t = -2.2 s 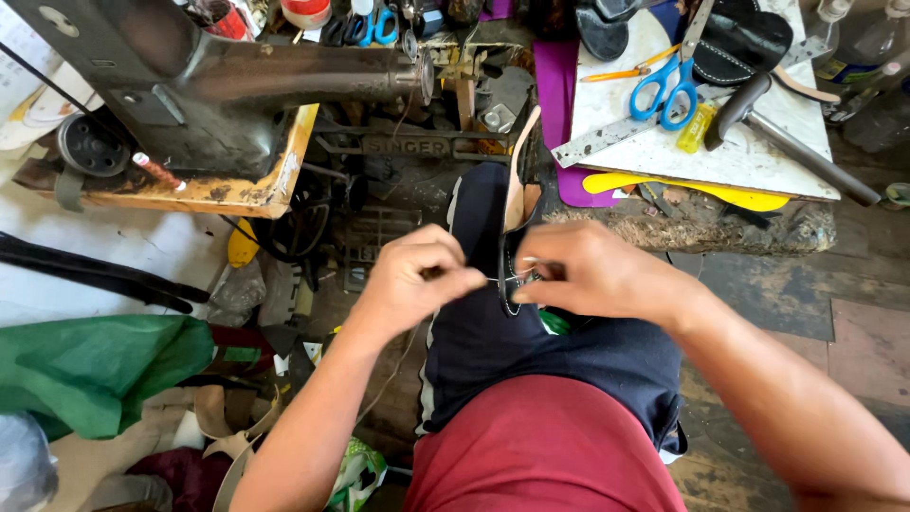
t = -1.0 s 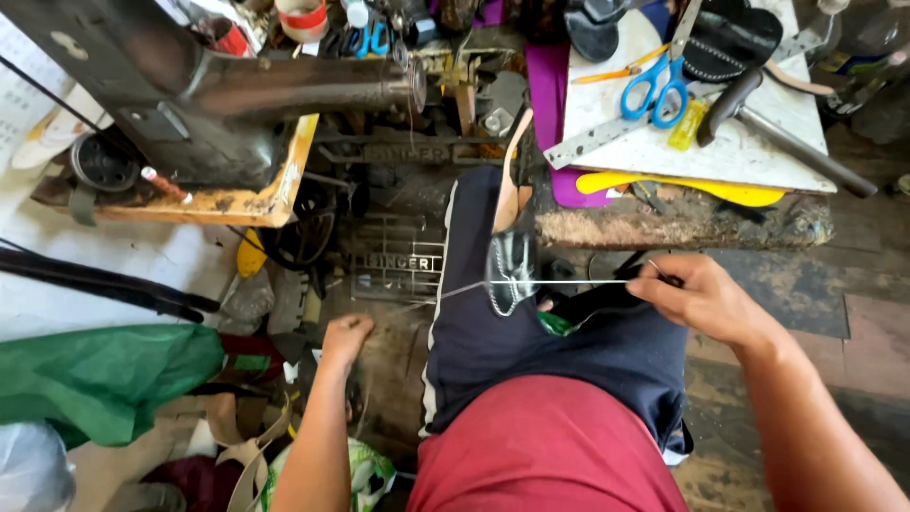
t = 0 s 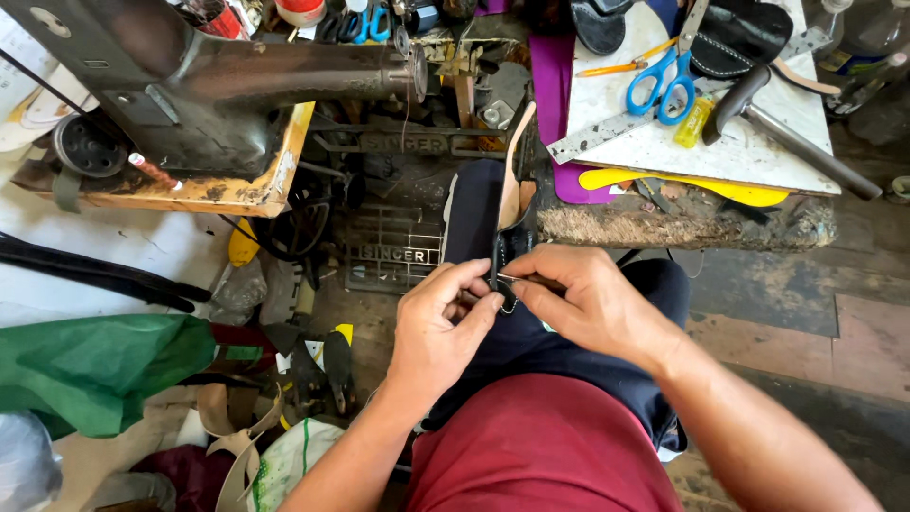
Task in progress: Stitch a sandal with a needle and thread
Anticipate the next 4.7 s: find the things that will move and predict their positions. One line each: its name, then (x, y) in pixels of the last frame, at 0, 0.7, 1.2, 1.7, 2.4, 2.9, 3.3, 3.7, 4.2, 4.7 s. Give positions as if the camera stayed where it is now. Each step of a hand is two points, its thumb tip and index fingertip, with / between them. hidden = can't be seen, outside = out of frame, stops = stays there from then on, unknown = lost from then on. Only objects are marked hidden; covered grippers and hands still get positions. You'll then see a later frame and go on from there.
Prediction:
white thread with needle: (506, 292) (487, 286) (366, 270) (441, 311) (483, 295) (480, 301) (515, 262) (622, 246) (540, 269) (505, 290)
dark-handled awl: (537, 282) (525, 278) (532, 276) (533, 270) (531, 271) (532, 284) hidden hidden hidden (595, 306)
left hand: (498, 297)/(492, 263) (491, 307)/(480, 254) (214, 263)/(251, 275) (358, 264)/(363, 241) (475, 313)/(483, 302) (469, 313)/(477, 315) (505, 299)/(502, 255) (460, 299)/(472, 269) (272, 315)/(273, 302) (301, 296)/(298, 298)
right hand: (515, 283)/(498, 273) (506, 283)/(502, 286) (514, 283)/(510, 283) (505, 282)/(510, 289) (503, 281)/(509, 299) (498, 282)/(491, 286) (573, 236)/(571, 238) (892, 212)/(904, 199) (702, 231)/(702, 273) (555, 308)/(559, 309)

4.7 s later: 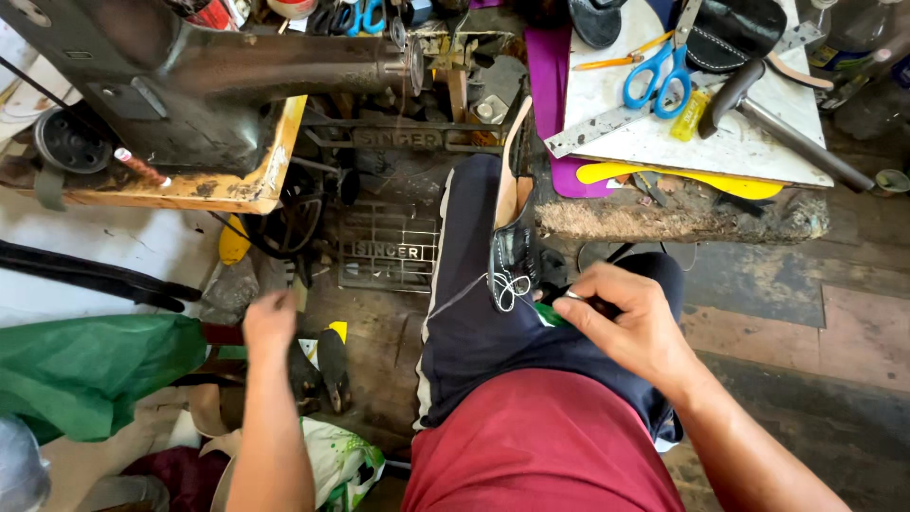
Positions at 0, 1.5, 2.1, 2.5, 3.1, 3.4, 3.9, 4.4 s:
white thread with needle: (500, 287) (503, 289) (540, 324) (515, 302) (513, 287) (532, 292) (495, 283) (489, 272)
dark-handled awl: (594, 303) (546, 299) (631, 357) (555, 327) (655, 330) (731, 331) (531, 299) (582, 268)
left hand: (294, 296)/(291, 298) (499, 305)/(493, 282) (496, 302)/(488, 282) (497, 301)/(487, 284) (396, 274)/(401, 269) (346, 276)/(347, 265) (477, 285)/(486, 271) (425, 260)/(427, 274)
right hand: (554, 306)/(558, 307) (519, 306)/(518, 309) (597, 382)/(600, 386) (547, 319)/(537, 330) (628, 340)/(626, 347) (712, 337)/(713, 329) (506, 292)/(500, 277) (571, 240)/(560, 246)

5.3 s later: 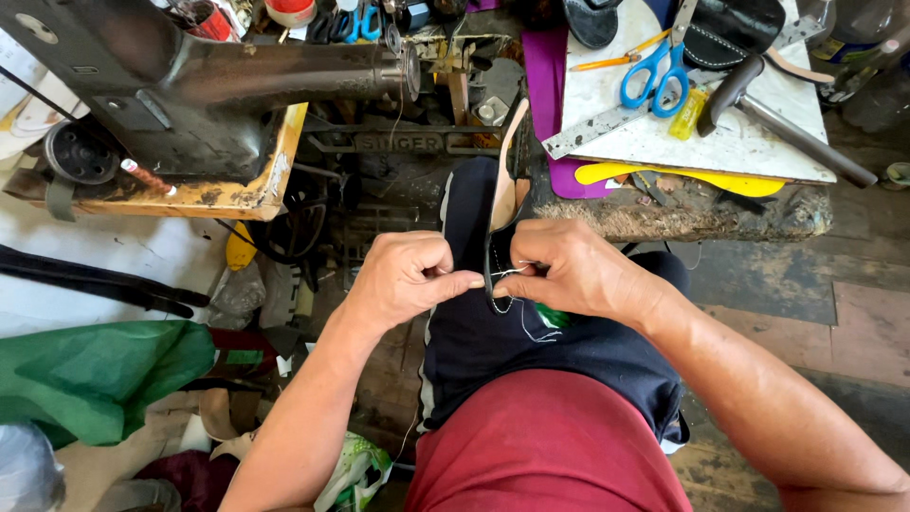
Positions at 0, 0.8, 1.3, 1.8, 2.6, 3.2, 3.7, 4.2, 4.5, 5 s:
white thread with needle: (508, 282) (533, 279) (496, 293) (481, 287) (497, 277) (497, 277) (500, 275) (493, 275) (489, 274) (504, 270)
dark-handled awl: (535, 269) (716, 263) (531, 285) (545, 263) (535, 273) (533, 273) (541, 268) stops
left hand: (479, 279)/(436, 285) (426, 277)/(415, 243) (508, 311)/(490, 260) (501, 308)/(485, 280) (477, 288)/(492, 280) (472, 283)/(488, 282) (475, 284)/(490, 281) (467, 284)/(436, 305) (438, 270)/(443, 277) (481, 277)/(480, 269)
right hand: (493, 290)/(531, 276) (675, 266)/(678, 257) (515, 285)/(503, 286) (534, 265)/(525, 268) (492, 295)/(518, 289) (491, 291)/(522, 286) (496, 288)/(530, 278) (492, 288)/(527, 271) stops

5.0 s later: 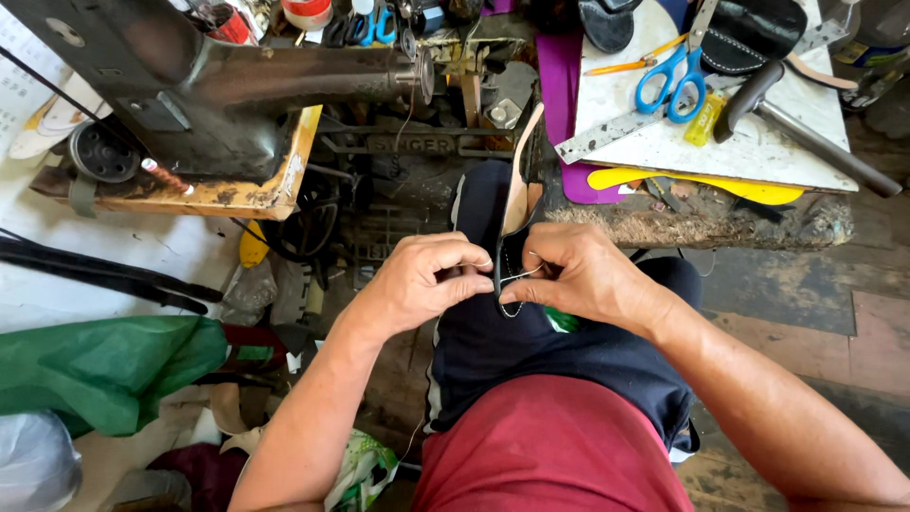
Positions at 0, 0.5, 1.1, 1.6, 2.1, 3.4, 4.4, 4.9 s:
white thread with needle: (516, 276) (510, 280) (501, 282) (566, 325) (518, 306) (496, 286) (523, 323) (508, 306)
dark-handled awl: (549, 269) (541, 274) (605, 266) (633, 275) (548, 281) hidden hidden (540, 273)
left hand: (493, 282)/(492, 274) (492, 288)/(466, 294) (435, 270)/(439, 268) (486, 296)/(493, 266) (496, 292)/(493, 264) (496, 292)/(491, 264) (462, 291)/(476, 277) (482, 303)/(493, 292)
right hand: (502, 298)/(538, 282) (498, 300)/(528, 285) (569, 284)/(572, 281) (630, 284)/(613, 260) (521, 285)/(505, 275) (507, 277)/(502, 277) (511, 288)/(509, 297) (512, 284)/(511, 292)

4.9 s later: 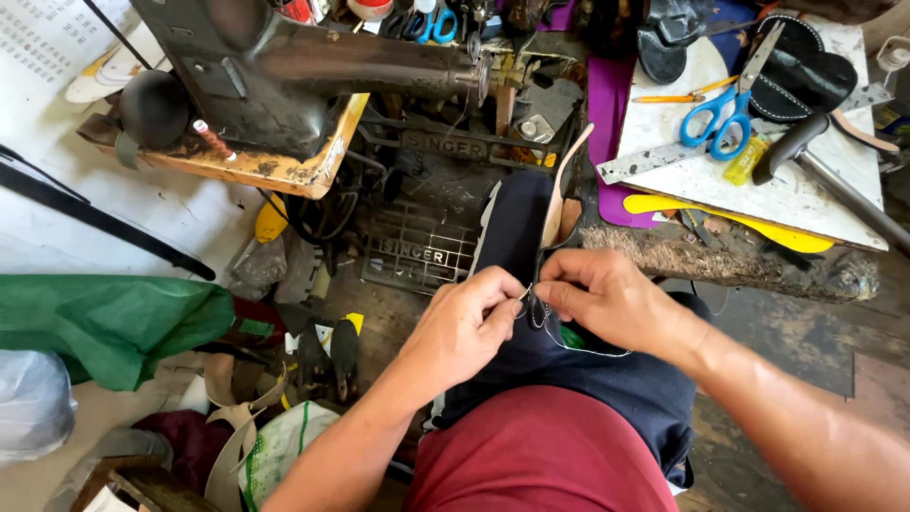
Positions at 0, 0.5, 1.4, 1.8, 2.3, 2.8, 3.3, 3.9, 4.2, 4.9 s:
white thread with needle: (537, 313) (547, 287) (589, 282) (518, 286) (540, 299) (542, 295) (573, 318) (547, 281) (558, 280) (550, 280)
dark-handled awl: (572, 286) hidden hidden (585, 364) (573, 314) (607, 341) (698, 337) (620, 300) (626, 282) (571, 281)
left hand: (514, 307)/(525, 297) (535, 309)/(521, 281) (504, 297)/(474, 316) (402, 274)/(391, 284) (514, 316)/(523, 286) (482, 286)/(491, 281) (451, 272)/(459, 244) (512, 271)/(518, 275) (485, 250)/(486, 268) (531, 281)/(508, 281)
right hand: (542, 292)/(540, 300) (603, 276)/(602, 284) (751, 274)/(739, 306) (548, 361)/(554, 366) (547, 307)/(545, 299) (587, 337)/(585, 342) (690, 348)/(683, 332) (600, 270)/(592, 281) (603, 246)/(599, 254) (533, 306)/(558, 285)

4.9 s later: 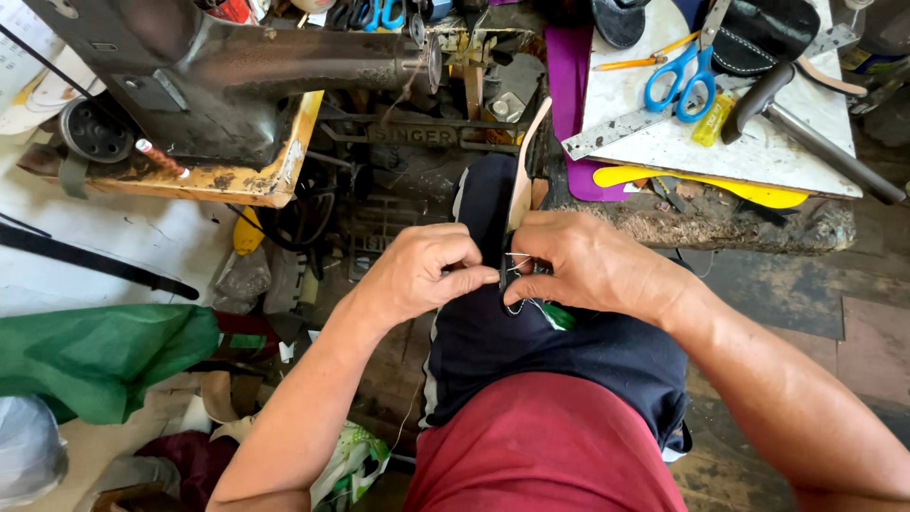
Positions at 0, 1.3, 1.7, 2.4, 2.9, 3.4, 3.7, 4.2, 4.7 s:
white thread with needle: (518, 266) (543, 304) (542, 303) (544, 332) (516, 302) (479, 288) (527, 315) (525, 302) (567, 250)
dark-handled awl: (539, 265) (559, 276) (553, 271) (523, 262) (546, 272) (549, 266) (545, 261) (550, 271) (726, 255)
left hand: (498, 269)/(474, 272) (507, 289)/(502, 260) (505, 288)/(501, 259) (511, 293)/(508, 269) (484, 305)/(488, 281) (361, 248)/(362, 248) (496, 286)/(504, 272) (493, 289)/(503, 281) (504, 292)/(490, 280)
right hand: (503, 294)/(525, 270) (534, 272)/(515, 264) (531, 267)/(512, 270) (523, 284)/(525, 281) (522, 278)/(518, 277) (518, 279)/(523, 290) (515, 281)/(514, 290) (511, 272)/(507, 278) (702, 208)/(709, 231)

